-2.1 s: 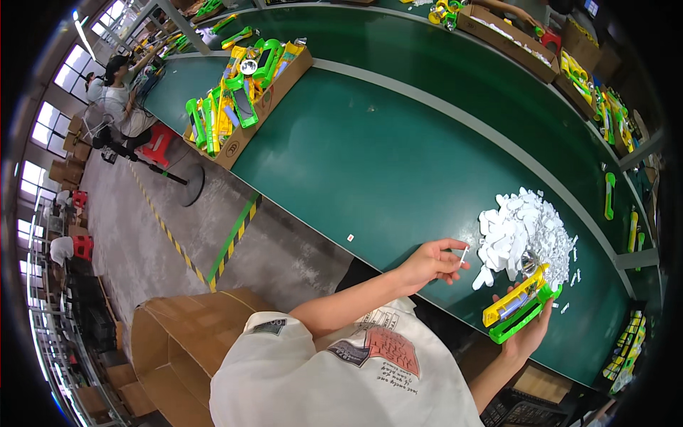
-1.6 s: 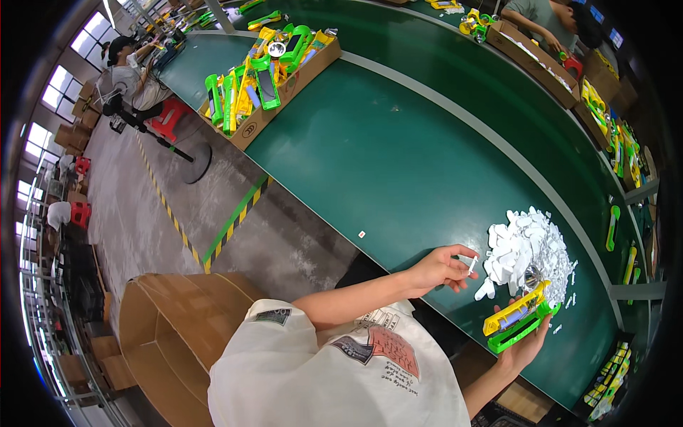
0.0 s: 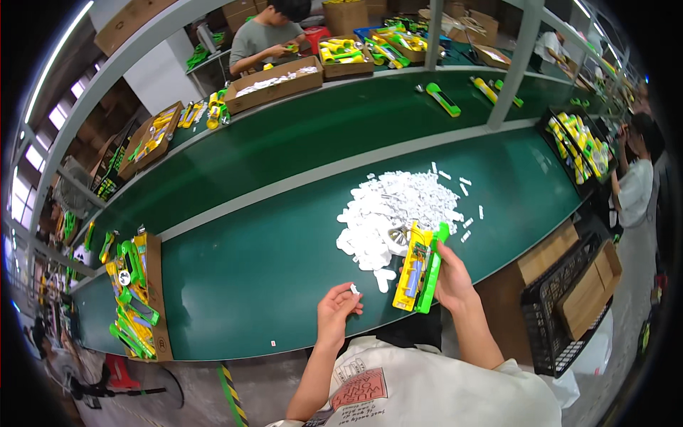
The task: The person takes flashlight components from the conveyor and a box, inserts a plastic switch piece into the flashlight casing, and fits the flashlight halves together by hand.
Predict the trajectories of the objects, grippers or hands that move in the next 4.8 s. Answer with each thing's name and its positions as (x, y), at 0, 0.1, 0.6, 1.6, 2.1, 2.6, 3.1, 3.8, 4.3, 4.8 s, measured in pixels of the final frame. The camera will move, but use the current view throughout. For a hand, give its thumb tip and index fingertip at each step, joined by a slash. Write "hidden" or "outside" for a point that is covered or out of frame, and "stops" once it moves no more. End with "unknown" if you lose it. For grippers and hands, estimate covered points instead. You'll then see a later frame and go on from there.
yellow and green flashlight casing with wired reflector: (420, 269) (419, 271) (434, 267) (489, 220) (485, 219) (483, 218) (484, 217) (484, 215) (481, 226) (454, 247)
small white plastic switch slider: (354, 289) (350, 295) (324, 287) (315, 270) stops
assembled green and yellow flashlight: (443, 100) (443, 100) (443, 100) (437, 103) (428, 88) (418, 90) (401, 93) (381, 109) (401, 113) hidden
left hand: (358, 297)/(353, 284) (355, 303)/(348, 288) (327, 296)/(320, 280) (437, 106)/(459, 104) (442, 100)/(445, 83) (433, 97)/(426, 78) (416, 90)/(405, 80) (384, 115)/(402, 112) (386, 117)/(413, 103) (337, 233)/(333, 214)
right hand: (440, 241)/(416, 242) (441, 245)/(416, 246) (459, 241)/(433, 239) (501, 213)/(482, 210) (493, 213)/(476, 210) (497, 212)/(477, 211) (500, 213)/(479, 210) (502, 209)/(481, 205) (503, 210)/(477, 204) (482, 212)/(445, 211)

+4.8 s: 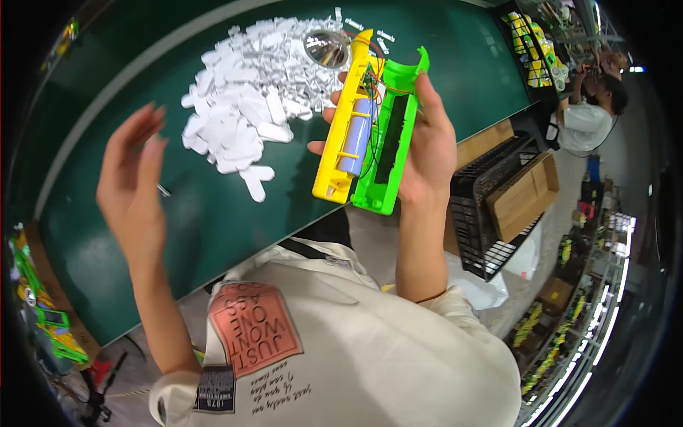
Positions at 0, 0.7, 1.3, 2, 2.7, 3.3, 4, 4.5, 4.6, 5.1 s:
yellow and green flashlight casing with wired reflector: (369, 128) (319, 174) (300, 184) (294, 185) (287, 178) (285, 175) (291, 182) (299, 173) (297, 163) (249, 149)
small white plastic switch slider: (163, 191) (163, 191) (164, 191) (229, 244) (243, 250) (247, 246) (262, 257) (259, 259) (251, 257) (209, 232)
left hand: (156, 137)/(150, 106) (171, 210)/(148, 192) (166, 196)/(152, 178) (215, 236)/(217, 227) (225, 247)/(221, 239) (234, 245)/(225, 236) (252, 260)/(235, 250) (253, 262)/(236, 251) (241, 254)/(233, 244) (197, 227)/(204, 206)
right hand: (426, 76)/(353, 66) (361, 103)/(292, 103) (342, 113)/(284, 115) (335, 111)/(282, 102) (328, 107)/(278, 98) (328, 104)/(281, 98) (340, 107)/(280, 97) (324, 93)/(251, 109) (322, 90)/(254, 102) (269, 83)/(232, 88)

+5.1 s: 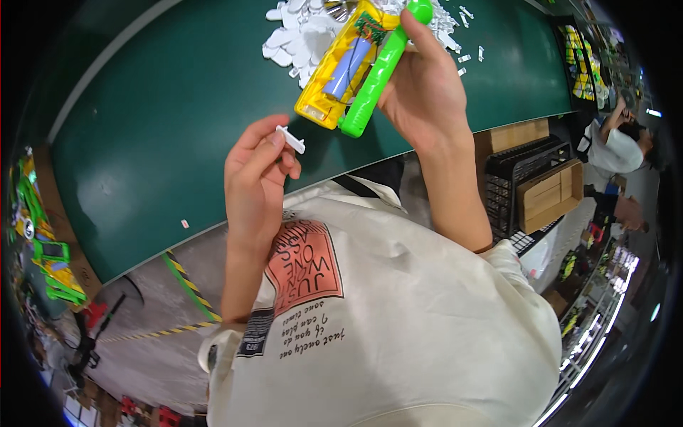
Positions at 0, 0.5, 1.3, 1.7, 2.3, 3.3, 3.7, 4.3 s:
yellow and green flashlight casing with wired reflector: (361, 64) (360, 75) (354, 94) (449, 102) (416, 102) (386, 112) (381, 112) (377, 112)
small white plastic switch slider: (290, 139) (220, 146) (211, 151) stops
white oval plastic switch cover: hidden hidden hidden hidden (322, 69) (357, 101) (347, 104) (353, 113)
left hand: (273, 134)/(283, 115) (214, 135)/(212, 125) (336, 135)/(310, 93) (296, 74)/(287, 66) (324, 69)/(314, 79) (354, 111)/(348, 101) (348, 110)/(340, 98) (347, 113)/(343, 98)
right hand: (405, 11)/(355, 7) (403, 24)/(346, 26) (375, 47)/(334, 65) (479, 74)/(438, 71) (445, 70)/(405, 66) (406, 74)/(372, 79) (403, 71)/(368, 79) (396, 74)/(364, 82)

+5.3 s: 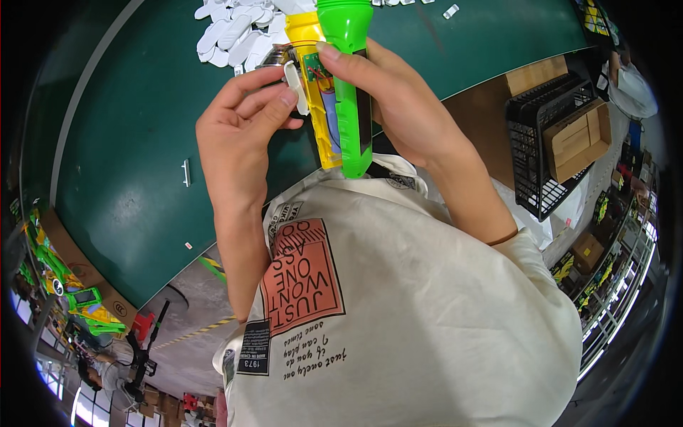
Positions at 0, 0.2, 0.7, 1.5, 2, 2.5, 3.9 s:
white oval plastic switch cover: (296, 89) (297, 92) (293, 99) (309, 109) (292, 96) (299, 94) (315, 92)
left hand: (290, 92)/(281, 73) (292, 94)/(276, 78) (283, 104)/(295, 86) (311, 120)/(304, 88) (292, 94)/(279, 79) (305, 94)/(287, 77) (328, 101)/(294, 80)
right hand: (323, 46)/(309, 56) (326, 48)/(310, 58) (328, 50)/(311, 61) (330, 55)/(312, 65) (324, 59)/(307, 73) (321, 60)/(309, 72) (356, 45)/(313, 63)

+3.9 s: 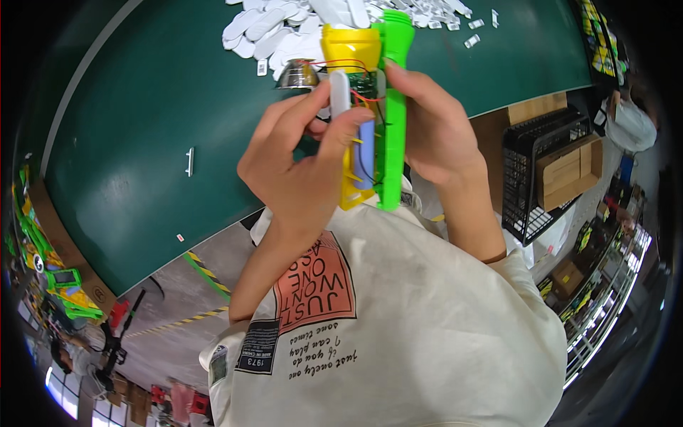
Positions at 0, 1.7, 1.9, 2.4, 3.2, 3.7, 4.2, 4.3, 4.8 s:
yellow and green flashlight casing with wired reflector: (369, 115) (338, 137) (336, 139) (334, 138) (355, 142) (313, 151) (296, 148) (296, 140) (304, 127)
white oval plastic switch cover: (340, 99) (329, 144) (326, 146) (331, 153) (358, 193) (320, 199) (308, 180) (305, 164) (304, 136)
left hand: (351, 110)/(322, 84) (267, 102)/(237, 75) (250, 86)/(250, 75) (223, 56)/(255, 66) (359, 193)/(329, 140) (344, 215)/(305, 128) (324, 201)/(293, 119) (319, 188)/(297, 110) (284, 136)/(314, 103)
right hand: (392, 62)/(344, 71) (303, 143)/(311, 91) (303, 144)/(311, 95) (308, 150)/(311, 98) (327, 210)/(314, 88) (297, 231)/(287, 91) (291, 139)/(277, 63) (287, 120)/(279, 51) (295, 98)/(288, 38)

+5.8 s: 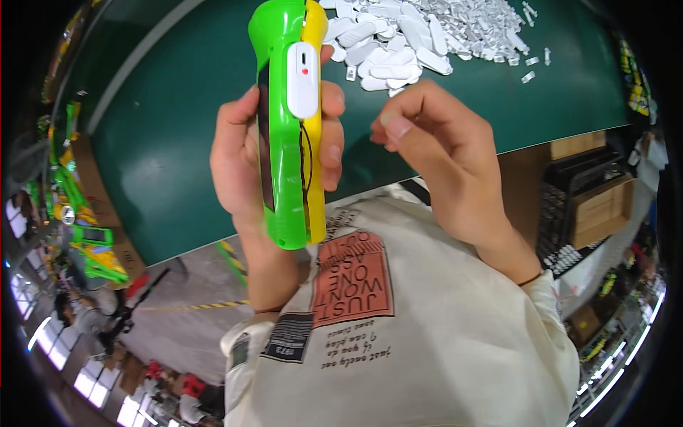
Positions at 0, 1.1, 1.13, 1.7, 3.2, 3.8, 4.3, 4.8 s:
yellow and green flashlight casing with wired reflector: (290, 123) (320, 116) (321, 117) (364, 132) (383, 134) (391, 138) (388, 134) (366, 127)
left hand: (252, 87)/(329, 54) (281, 69)/(351, 54) (284, 68)/(354, 55) (336, 79)/(386, 80) (380, 85)/(402, 111) (391, 95)/(413, 117) (354, 76)/(410, 105) (301, 73)/(386, 98)
right hand: (394, 120)/(384, 122) (369, 194)/(366, 177) (370, 195)/(367, 179) (378, 196)/(385, 202) (405, 177)/(400, 179) (407, 181)/(405, 188) (399, 186)/(404, 184) (401, 181)/(385, 178)

